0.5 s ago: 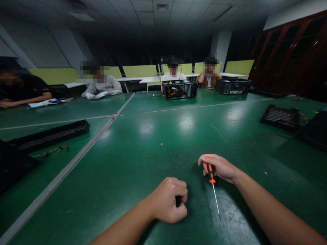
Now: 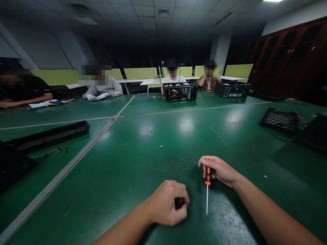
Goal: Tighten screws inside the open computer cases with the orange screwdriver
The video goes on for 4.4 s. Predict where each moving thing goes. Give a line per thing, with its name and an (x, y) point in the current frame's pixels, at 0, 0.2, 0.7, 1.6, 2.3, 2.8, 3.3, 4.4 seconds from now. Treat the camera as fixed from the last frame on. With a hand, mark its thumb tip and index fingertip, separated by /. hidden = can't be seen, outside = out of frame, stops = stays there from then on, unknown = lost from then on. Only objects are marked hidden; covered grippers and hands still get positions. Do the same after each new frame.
orange and black screwdriver: (208, 181) (202, 171) (197, 167) (196, 167) (195, 168) (195, 169) (196, 169) (194, 171)
left hand: (184, 211)/(188, 212) (193, 209)/(190, 202) (179, 173)/(178, 176) (179, 171)/(174, 183) (178, 171)/(176, 186) (179, 172)/(178, 185) (181, 175)/(180, 183) (182, 174)/(179, 186)
right hand: (201, 160)/(199, 167) (204, 158)/(202, 161) (203, 159)/(200, 161) (204, 174)/(199, 159) (205, 176)/(199, 161) (205, 178)/(198, 162) stops

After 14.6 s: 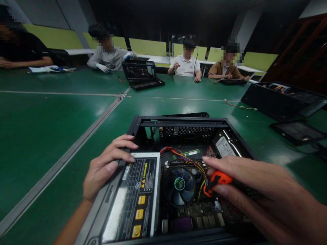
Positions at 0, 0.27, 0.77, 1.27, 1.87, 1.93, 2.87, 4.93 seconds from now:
orange and black screwdriver: (214, 184) (212, 183) (206, 193) (172, 198) (166, 199) (166, 198) (167, 157) (145, 176)
open computer case with black fan: (176, 187) (175, 190) (173, 190) (169, 194) (163, 198) (160, 200) (155, 202) (54, 136)
right hand: (227, 189)/(205, 164) (226, 186)/(204, 162) (221, 202)/(197, 183) (190, 199)/(161, 184) (182, 207)/(151, 194) (186, 203)/(152, 191) (164, 164)/(157, 148) (129, 163)/(121, 154)

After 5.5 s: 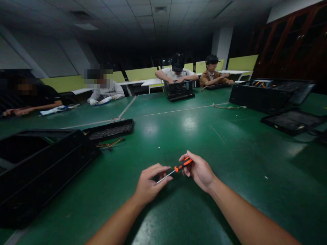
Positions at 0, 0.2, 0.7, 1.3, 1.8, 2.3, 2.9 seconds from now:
left hand: (171, 177)/(172, 171) (167, 172)/(167, 177) (167, 171)/(168, 176) (168, 173)/(169, 176) (168, 173)/(169, 177) (168, 173)/(168, 179) (169, 173)/(168, 182)
right hand: (188, 150)/(181, 160) (187, 152)/(181, 160) (185, 161)/(181, 158) (181, 166)/(179, 160) stops

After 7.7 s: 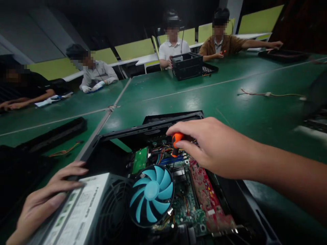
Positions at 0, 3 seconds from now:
orange and black screwdriver: (176, 145) outside
open computer case with turquoise fan: (153, 191) (105, 231)
left hand: (69, 189)/(80, 184) (50, 209)/(72, 207)
right hand: (177, 144)/(166, 139) outside

